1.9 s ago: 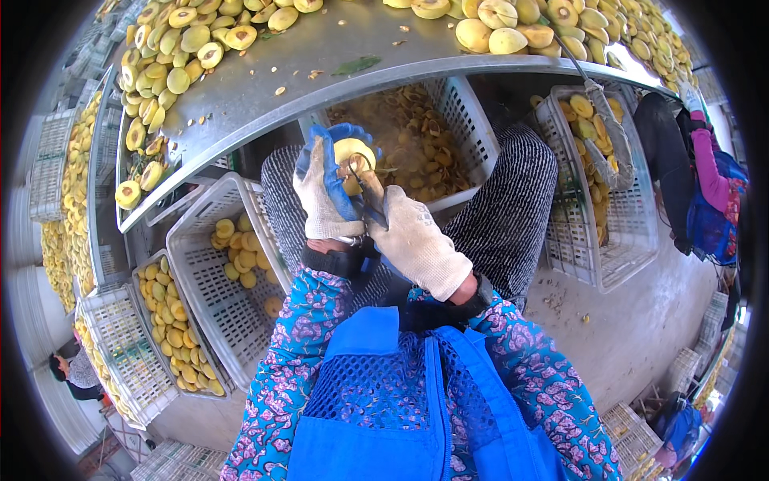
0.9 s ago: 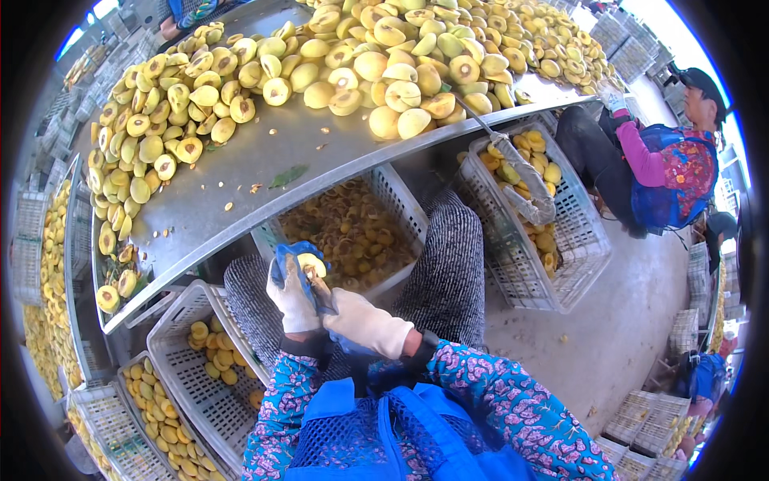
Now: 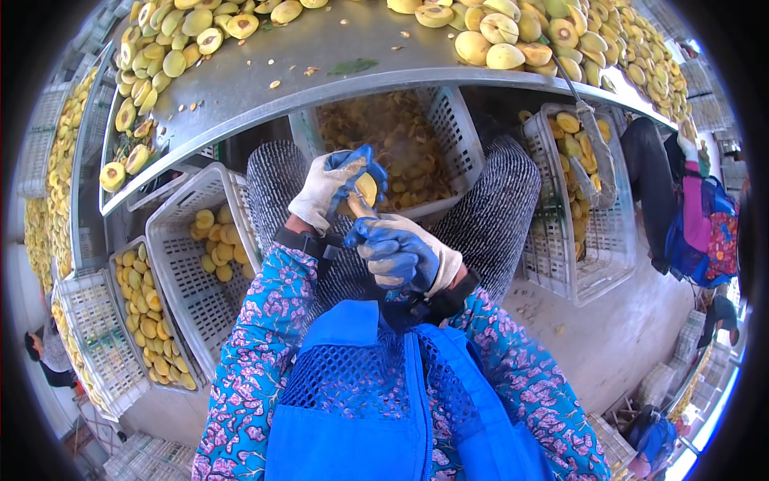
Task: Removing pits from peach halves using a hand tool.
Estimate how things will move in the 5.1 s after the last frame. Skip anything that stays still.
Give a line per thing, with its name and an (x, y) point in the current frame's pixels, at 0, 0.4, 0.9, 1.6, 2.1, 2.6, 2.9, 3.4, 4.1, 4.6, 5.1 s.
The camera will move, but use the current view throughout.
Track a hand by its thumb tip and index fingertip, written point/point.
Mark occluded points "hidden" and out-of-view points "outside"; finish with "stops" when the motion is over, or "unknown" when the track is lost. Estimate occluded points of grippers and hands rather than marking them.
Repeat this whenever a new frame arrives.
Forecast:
metal pitting tool: (361, 207) (362, 207) (367, 196) (410, 170) (442, 154) (381, 174) (369, 186) (397, 161) (399, 168) (379, 163) (428, 156)
yellow peach half: (364, 189) (368, 190) (334, 160) hidden hidden hidden hidden hidden hidden hidden hidden
yellow peach half: (434, 14) (434, 14) (434, 14) (434, 14) (401, 32) (334, 151) (345, 158) (362, 169) (383, 184) (367, 173) (342, 161)
left hand: (367, 151)/(373, 162) (366, 147)/(372, 158) (306, 122)/(329, 128) (410, 10)/(399, 0) (407, 23)/(407, 23) (295, 121)/(337, 109) (301, 130)/(344, 118) (336, 147)/(353, 132) (367, 166)/(368, 166) (348, 167)/(360, 159) (310, 144)/(336, 132)
right hand: (367, 221)/(354, 239) (370, 223)/(353, 241) (388, 209)/(367, 230) (406, 187)/(417, 184) (433, 165)/(432, 174) (374, 196)/(389, 184) (366, 213)/(384, 195) (373, 193)/(386, 185) (389, 195)/(400, 189) (368, 185)/(389, 178) (414, 179)/(430, 175)

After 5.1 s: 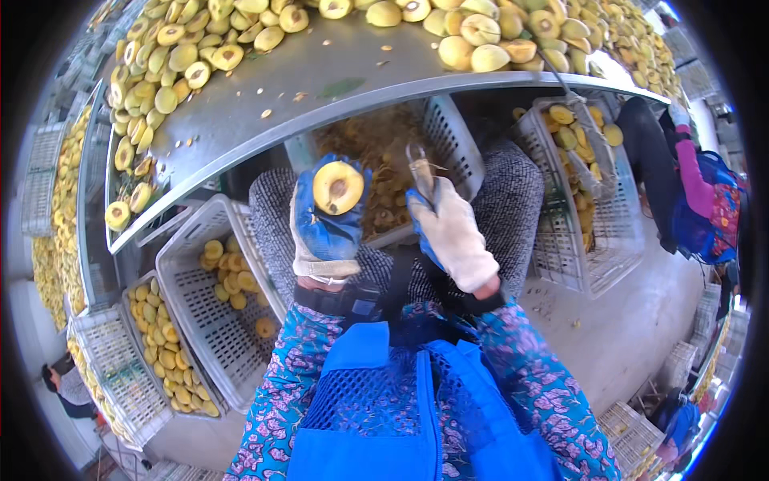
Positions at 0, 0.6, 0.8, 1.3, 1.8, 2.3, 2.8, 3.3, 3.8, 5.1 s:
metal pitting tool: (422, 172) (361, 218) (360, 228) (374, 235) (372, 219) (389, 212) (400, 199) (385, 181) (358, 221) (369, 208)
yellow peach half: (338, 188) (349, 198) (349, 204) (371, 212) (329, 189) hidden hidden hidden hidden hidden
yellow peach half: (489, 58) (489, 58) (489, 58) (489, 58) (489, 58) (489, 58) (442, 47) (344, 155) (350, 182) (360, 181)
left hand: (305, 175)/(328, 160) (313, 178)/(342, 170) (318, 182)/(339, 175) (367, 178)/(371, 186) (304, 156)/(324, 156) (344, 86)/(335, 65) (444, 49)/(437, 37) (297, 125)/(347, 117) (314, 145)/(348, 142) (324, 154)/(352, 153)
right hand: (410, 197)/(425, 191) (367, 250)/(380, 236) (367, 255)/(379, 243) (379, 247)/(379, 267) (384, 233)/(364, 256) (391, 224)/(400, 221) (400, 215)/(408, 215) (380, 204)/(394, 193) (361, 249)/(377, 240) (368, 238)/(382, 231)

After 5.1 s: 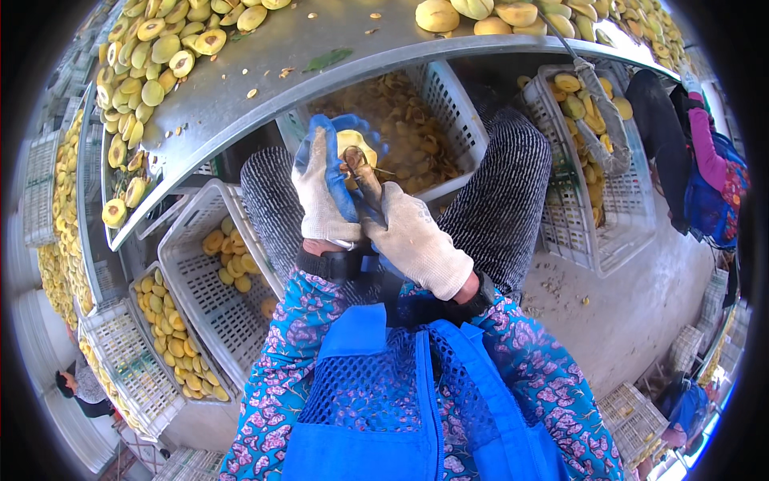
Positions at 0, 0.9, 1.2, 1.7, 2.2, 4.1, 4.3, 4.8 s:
metal pitting tool: (367, 180) (385, 190) (402, 171) (425, 159) (356, 159) (359, 177) (384, 163) (428, 192)
yellow peach half: (354, 152) (205, 236) hidden hidden hidden hidden hidden hidden
orange-yellow peach half: (437, 16) (437, 16) (437, 16) (348, 2) (320, 137) (340, 143) (251, 186) hidden
left hand: (315, 125)/(346, 123) (170, 191)/(165, 183) (420, 14)/outside outside (268, 111)/(326, 96) (317, 110)/(320, 115) (211, 160)/(228, 148) (339, 9)/outside
right hand: (366, 212)/(381, 204) (385, 200)/(400, 193) (403, 184)/(412, 186) (418, 175)/(417, 179) (354, 185)/(373, 164) (381, 190)/(360, 210) (383, 184)/(376, 189) (422, 207)/(428, 198)

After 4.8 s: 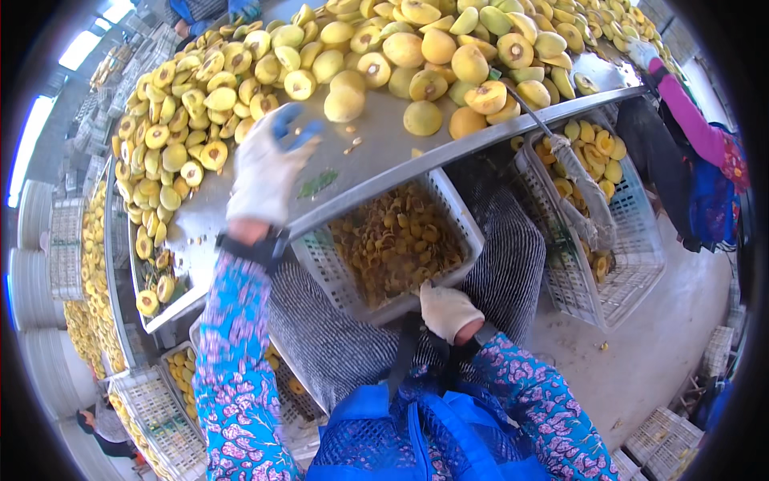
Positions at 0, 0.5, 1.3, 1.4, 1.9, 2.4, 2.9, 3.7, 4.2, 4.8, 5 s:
metal pitting tool: (427, 286) (468, 167) (370, 208) (371, 208) (375, 208) (349, 211) (370, 213) (362, 302) (359, 304) (390, 270) (396, 267)
pale yellow cut peach: (344, 103) (345, 144) (344, 251) (347, 251) (359, 261) (339, 251) (315, 264) (348, 278) (356, 275) (221, 320) hidden
pale yellow peach half: hidden hidden hidden hidden hidden (358, 238) (372, 112) stops
left hand: (313, 137)/(293, 110) (360, 163)/(342, 116) (352, 240)/(331, 210) (356, 250)/(333, 214) (337, 227)/(339, 214) (319, 215)/(347, 211) (280, 242)/(319, 226) (335, 249)/(348, 249) (349, 246)/(355, 249) (204, 298)/(209, 289) (217, 266)/(202, 253)
right hand: (422, 301)/(427, 291) (458, 182)/(435, 191) (354, 225)/(353, 224) (358, 223)/(352, 225) (349, 227)/(351, 227) (338, 234)/(352, 214) (362, 246)/(378, 220) (359, 319)/(367, 327) (366, 313)/(358, 336) (390, 285)/(399, 287) (395, 281)/(404, 282)

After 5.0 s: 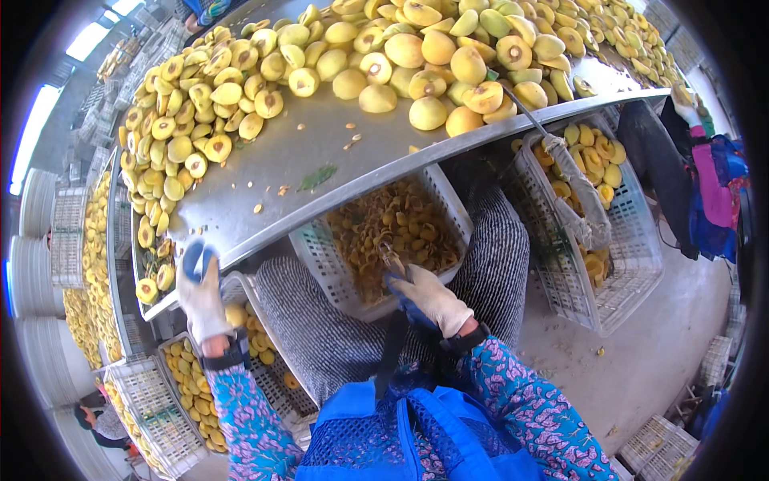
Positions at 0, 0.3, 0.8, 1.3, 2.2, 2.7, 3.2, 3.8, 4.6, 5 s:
metal pitting tool: (393, 261) (400, 256) (395, 230) (345, 285) (353, 296) (347, 296) (352, 293) (359, 312) (345, 309) (359, 287)
pale yellow peach half: (377, 99) (378, 93) (299, 201) (312, 267) (335, 272) (335, 272) (338, 271) (355, 288) (349, 288) (327, 257)
left hand: (215, 252)/(202, 238) (391, 99)/(368, 79) (276, 178)/(308, 165) (278, 243)/(311, 227) (308, 248)/(327, 241) (310, 250)/(324, 249) (321, 249)/(332, 250) (350, 263)/(355, 266) (344, 252)/(353, 263) (296, 234)/(310, 229)
right hand: (391, 275)/(400, 277) (398, 271)/(400, 280) (387, 257)/(393, 251) (346, 308)/(358, 291) (357, 314)/(368, 302) (350, 315)/(360, 303) (352, 314)/(361, 306) (349, 322)/(351, 332) (359, 312)/(347, 328) (365, 303)/(346, 318)

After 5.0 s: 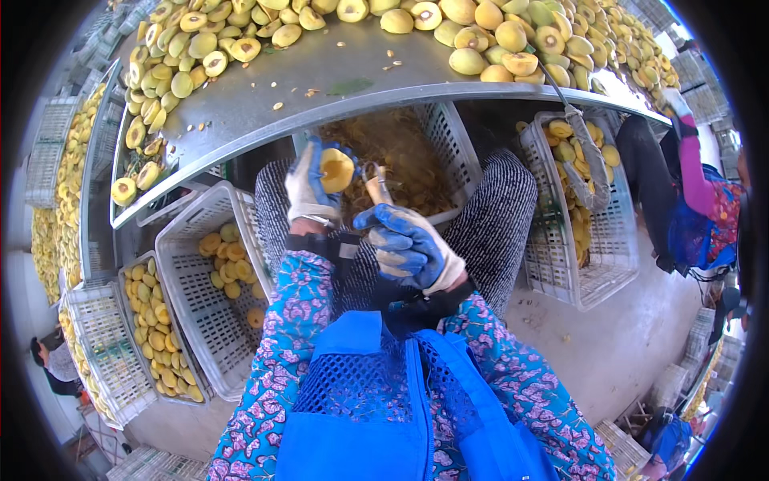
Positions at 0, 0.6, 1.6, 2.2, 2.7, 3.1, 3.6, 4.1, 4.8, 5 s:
metal pitting tool: (377, 191) (415, 176) (438, 153) (406, 163) (424, 173) (387, 198) (373, 198) (361, 210) (356, 200) (356, 204)
greenish-yellow peach half: (467, 60) (467, 60) (403, 80) (384, 174) (367, 150) (367, 160) (367, 157) (366, 175) (361, 175) (341, 171)
left hand: (305, 143)/(319, 143) (358, 75)/(354, 54) (372, 61)/(392, 63) (366, 136)/(390, 144) (332, 119)/(372, 114) (337, 135)/(368, 121) (338, 122)/(371, 132) (337, 142)/(366, 152) (338, 130)/(363, 142) (313, 136)/(336, 140)
right hand: (381, 209)/(356, 223) (410, 189)/(409, 194) (423, 165)/(421, 172) (394, 189)/(403, 169) (409, 194)/(412, 193) (381, 221)/(396, 215) (364, 220)/(372, 217) (354, 222)/(356, 222) (374, 211)/(365, 230) (376, 219)/(367, 242)

